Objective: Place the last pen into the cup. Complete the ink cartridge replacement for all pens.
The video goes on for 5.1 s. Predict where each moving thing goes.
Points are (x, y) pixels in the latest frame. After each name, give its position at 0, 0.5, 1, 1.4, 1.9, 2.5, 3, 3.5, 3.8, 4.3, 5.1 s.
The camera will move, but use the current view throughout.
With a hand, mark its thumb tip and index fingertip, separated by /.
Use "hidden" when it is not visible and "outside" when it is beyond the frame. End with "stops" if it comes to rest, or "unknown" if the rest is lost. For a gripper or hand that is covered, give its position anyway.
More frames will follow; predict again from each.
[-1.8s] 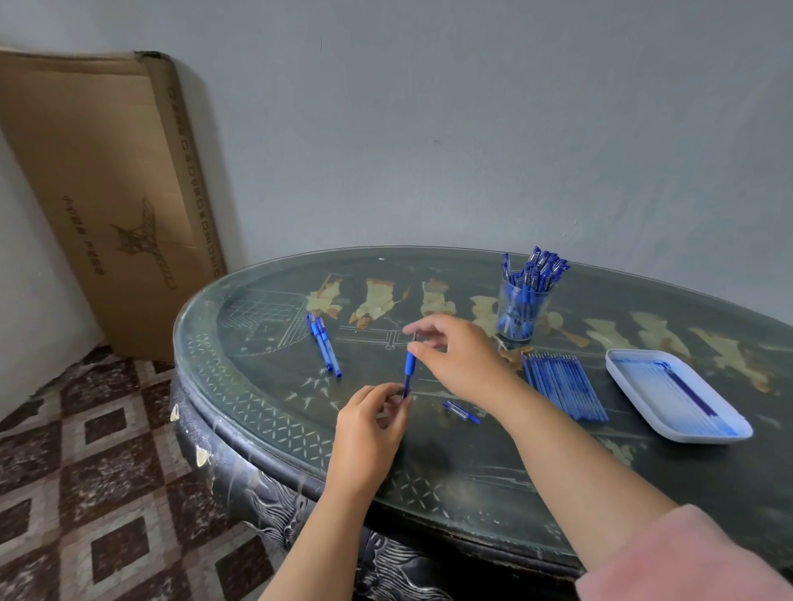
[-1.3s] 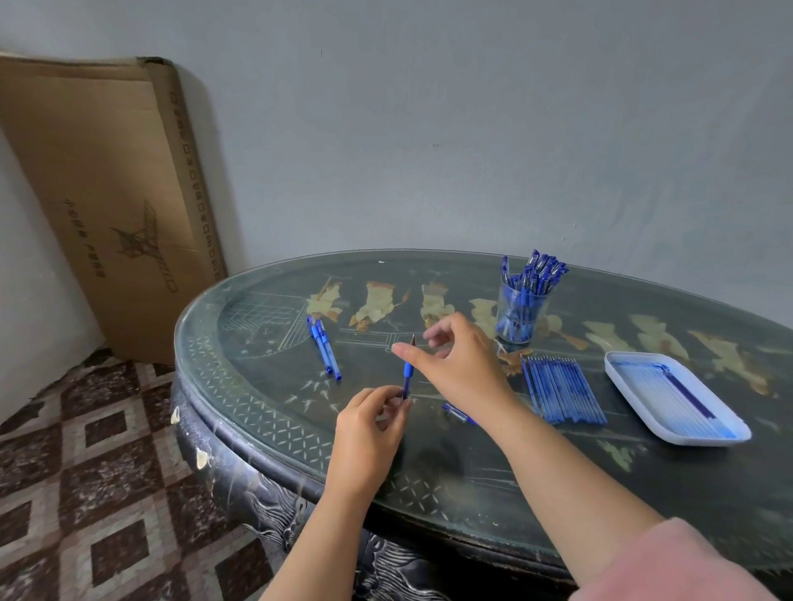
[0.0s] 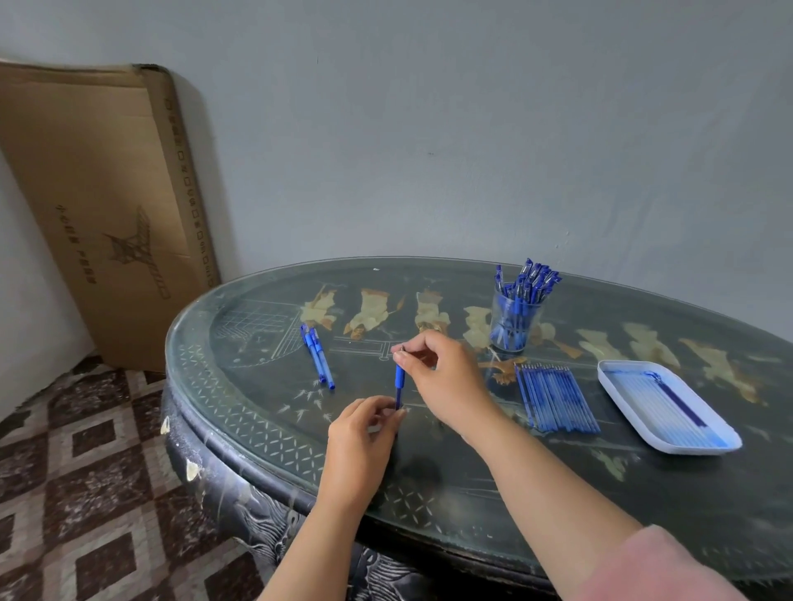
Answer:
blue gel pen: (399, 389) (498, 308) (419, 374) (419, 376) (421, 377) (420, 377) (424, 375) (537, 255) (524, 263) (511, 275) hidden
clear pen cap with blue clip: (454, 423) (454, 423) (454, 423) (453, 357) (431, 334) (429, 340) (434, 341) (564, 232) (534, 241) (510, 262) hidden
small metal pen tip cone: (401, 354) (418, 345) (432, 337) (428, 340) hidden hidden hidden hidden hidden hidden hidden
left hand: (402, 417)/(400, 410) (398, 385)/(394, 378) (412, 407)/(412, 402) (413, 408)/(412, 403) (415, 411)/(413, 406) (414, 411)/(413, 407) (416, 410)/(416, 405) (294, 347)/(295, 342) (287, 355)/(289, 350) (285, 357)/(289, 352) (282, 360)/(287, 352)
right hand: (400, 354)/(398, 361) (535, 263)/(530, 267) (444, 356)/(443, 363) (452, 356)/(451, 348) (433, 336)/(432, 325) (430, 346)/(438, 347) (434, 345)/(436, 338) (564, 237)/(577, 226) (537, 246)/(546, 236) (523, 266)/(524, 277) (338, 380)/(335, 379)

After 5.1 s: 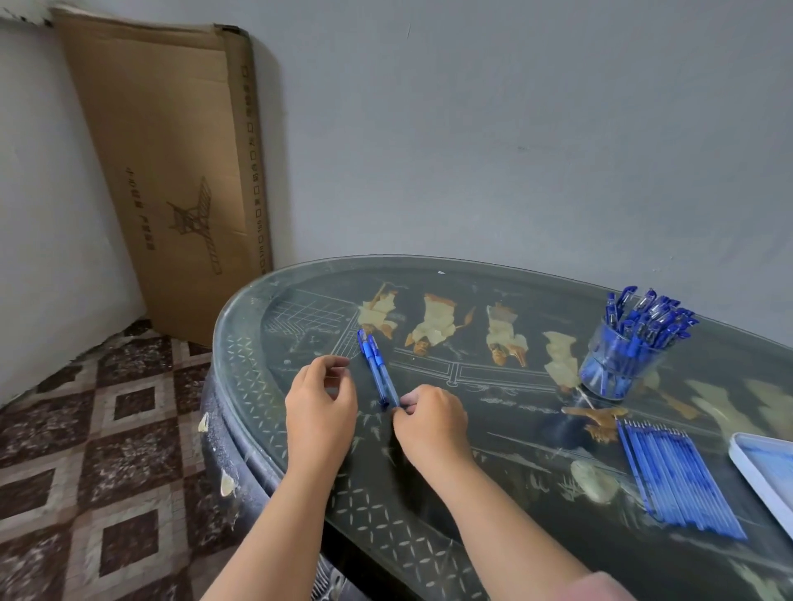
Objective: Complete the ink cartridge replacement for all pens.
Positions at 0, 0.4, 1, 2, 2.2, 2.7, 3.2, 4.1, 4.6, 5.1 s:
blue gel pen: (385, 375) (431, 372) (610, 544) (670, 548) (649, 544) (636, 549) (631, 559) (629, 557) (624, 551) (625, 542)
clear pen cap with blue clip: (373, 347) (406, 344) (540, 510) (555, 521) (557, 513) (545, 521) stops
small metal pen tip cone: hidden hidden hidden (620, 526) (604, 523) (593, 529) hidden hidden hidden hidden
left hand: (341, 374)/(347, 365) (344, 374)/(349, 365) (526, 517)/(540, 515) (537, 500)/(539, 548) (543, 510)/(548, 523) (565, 539)/(571, 506) (617, 559)/(591, 535) (607, 556)/(594, 550) (565, 524)/(563, 539) (521, 531)/(536, 521)
right hand: (400, 406)/(396, 402) (461, 408)/(450, 407) (660, 575)/(670, 579) (675, 553)/(657, 545) (657, 554)/(642, 540) (645, 559)/(627, 542) (633, 567)/(623, 548) (633, 569)/(623, 549) (638, 564)/(626, 546) (642, 556)/(628, 539)

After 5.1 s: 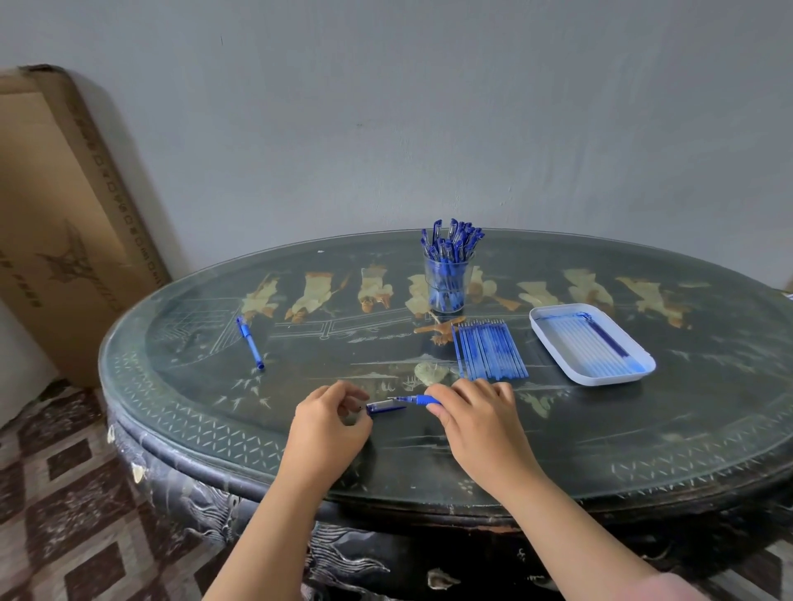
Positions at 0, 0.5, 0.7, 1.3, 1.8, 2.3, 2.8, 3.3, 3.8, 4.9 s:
blue gel pen: (426, 400) (431, 382) (410, 371) (418, 400) (336, 349) (327, 348) (329, 348) (327, 344) (419, 375) (420, 374)
light blue ink refill: hidden hidden hidden (425, 354) (471, 317) (456, 351) (463, 357) hidden hidden hidden
dark blue ink refill: hidden hidden hidden hidden hidden hidden hidden (595, 334) (601, 330) (564, 273)
left hand: (361, 419)/(368, 408) (374, 415)/(362, 393) (405, 421)/(381, 393) (414, 428)/(413, 416) (342, 366)/(335, 358) (333, 358)/(325, 352) (333, 359)/(327, 353) (334, 360)/(329, 352) (422, 394)/(420, 385) (423, 397)/(422, 388)
right hand: (434, 405)/(433, 399) (432, 391)/(433, 383) (406, 382)/(407, 380) (423, 322)/(419, 329) (489, 292)/(500, 282) (442, 330)/(449, 333) (448, 334)/(454, 329) (523, 338)/(519, 336) (623, 360)/(622, 358) (573, 312)/(563, 312)

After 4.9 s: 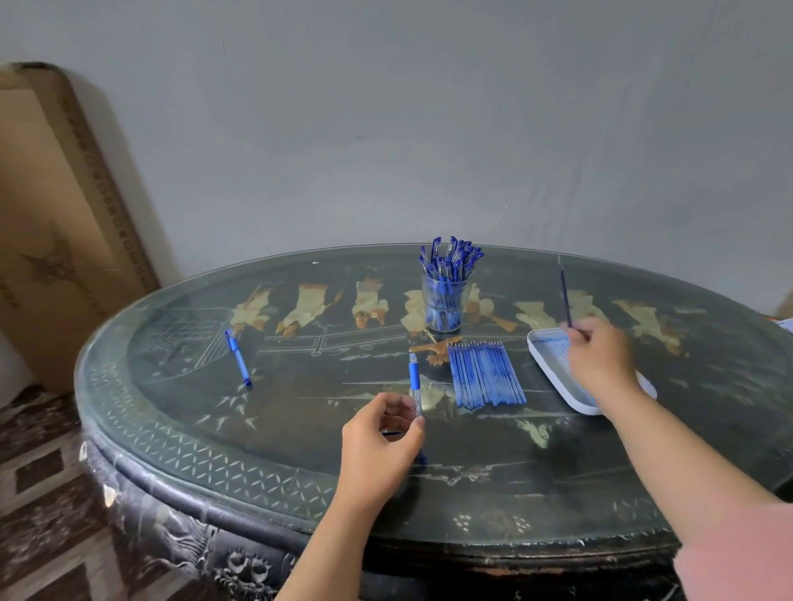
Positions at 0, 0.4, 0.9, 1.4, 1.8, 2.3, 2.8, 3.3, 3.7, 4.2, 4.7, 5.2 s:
blue gel pen: (416, 399) (427, 403) (426, 404) (422, 406) (318, 385) (303, 390) (320, 393) stops
dark blue ink refill: (565, 297) (443, 311) (449, 308) (424, 334) hidden hidden hidden hidden hidden hidden hidden hidden
left hand: (419, 424)/(418, 414) (426, 431)/(427, 412) (425, 429)/(427, 410) (420, 426)/(423, 409) (325, 406)/(321, 393) (313, 422)/(309, 409) (321, 425)/(322, 411) stops
right hand: (574, 337)/(563, 337) (436, 335)/(428, 336) (440, 332)/(432, 334) (415, 360)/(413, 367) (393, 421)/(384, 407) (355, 435)/(344, 418) (314, 340)/(303, 339) (318, 350)/(315, 357) (309, 363)/(303, 345) (297, 360)/(321, 344) (305, 360)/(323, 358) (311, 357)/(309, 358)

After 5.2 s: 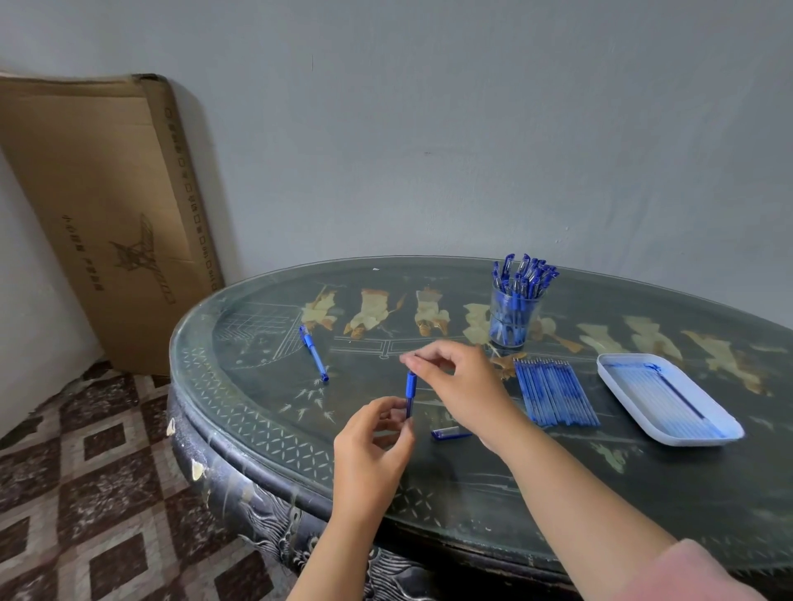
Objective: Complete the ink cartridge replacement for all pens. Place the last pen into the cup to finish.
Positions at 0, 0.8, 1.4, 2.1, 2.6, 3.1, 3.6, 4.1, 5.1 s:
blue gel pen: (410, 397) (404, 394) (409, 394) (409, 393) (476, 306) (530, 249) (512, 275) hidden hidden
blue gel pen: (315, 354) (315, 354) (315, 354) (315, 354) (315, 354) (315, 354) (315, 354) (315, 354) (353, 370)
clear pen cap with blue clip: (449, 434) (451, 420) (409, 355) (410, 360) (506, 282) (554, 232) (525, 262) hidden hidden
clear pen cap with blue clip: (305, 336) (305, 336) (305, 336) (305, 336) (305, 336) (305, 336) (305, 336) (305, 336) (324, 353)
left hand: (408, 428)/(413, 410) (409, 425)/(407, 413) (411, 426)/(411, 413) (412, 428)/(411, 415) (364, 390)/(366, 383) (293, 350)/(296, 346) (290, 355)/(295, 348) (286, 355)/(288, 348) (298, 362)/(300, 347)
right hand: (407, 358)/(403, 360) (446, 429)/(441, 420) (402, 360)/(402, 353) (401, 371)/(406, 365) (485, 293)/(490, 290) (533, 247)/(553, 220) (530, 263)/(521, 269) (478, 271)/(483, 256) (378, 391)/(381, 397)

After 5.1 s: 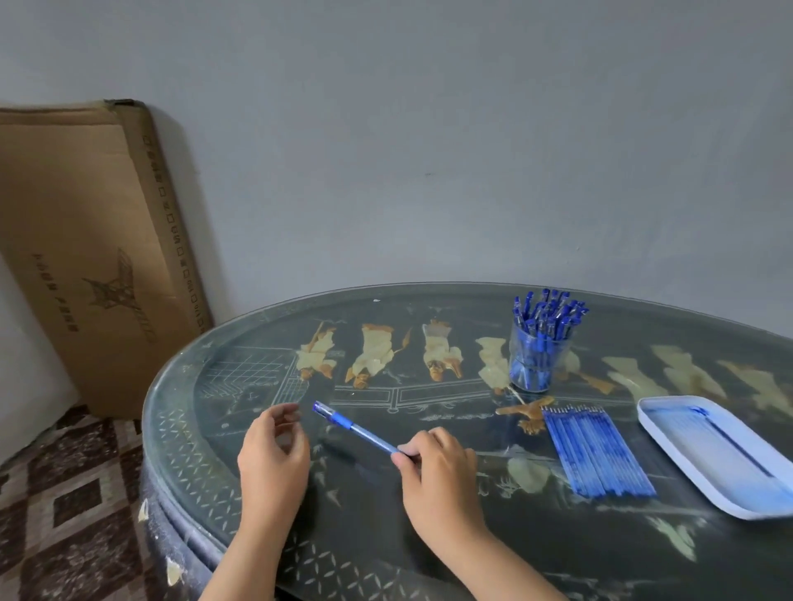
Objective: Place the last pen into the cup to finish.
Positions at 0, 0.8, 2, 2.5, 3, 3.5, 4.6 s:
blue gel pen: (362, 432) (560, 549) (580, 535) (579, 540) (574, 544) (572, 540) (575, 533)
clear pen cap with blue clip: (326, 411) (521, 546) (517, 526) stops
left hand: (297, 429)/(299, 410) (560, 579)/(562, 554) (527, 538)/(516, 505) (577, 549)/(547, 547) (561, 548)/(553, 564) (531, 527)/(536, 576) (503, 554)/(520, 544)
right hand: (393, 461)/(398, 470) (597, 565)/(568, 543) (613, 554)/(592, 539) (601, 559)/(581, 539) (600, 559)/(581, 542) (602, 558)/(583, 541) (611, 556)/(588, 534)

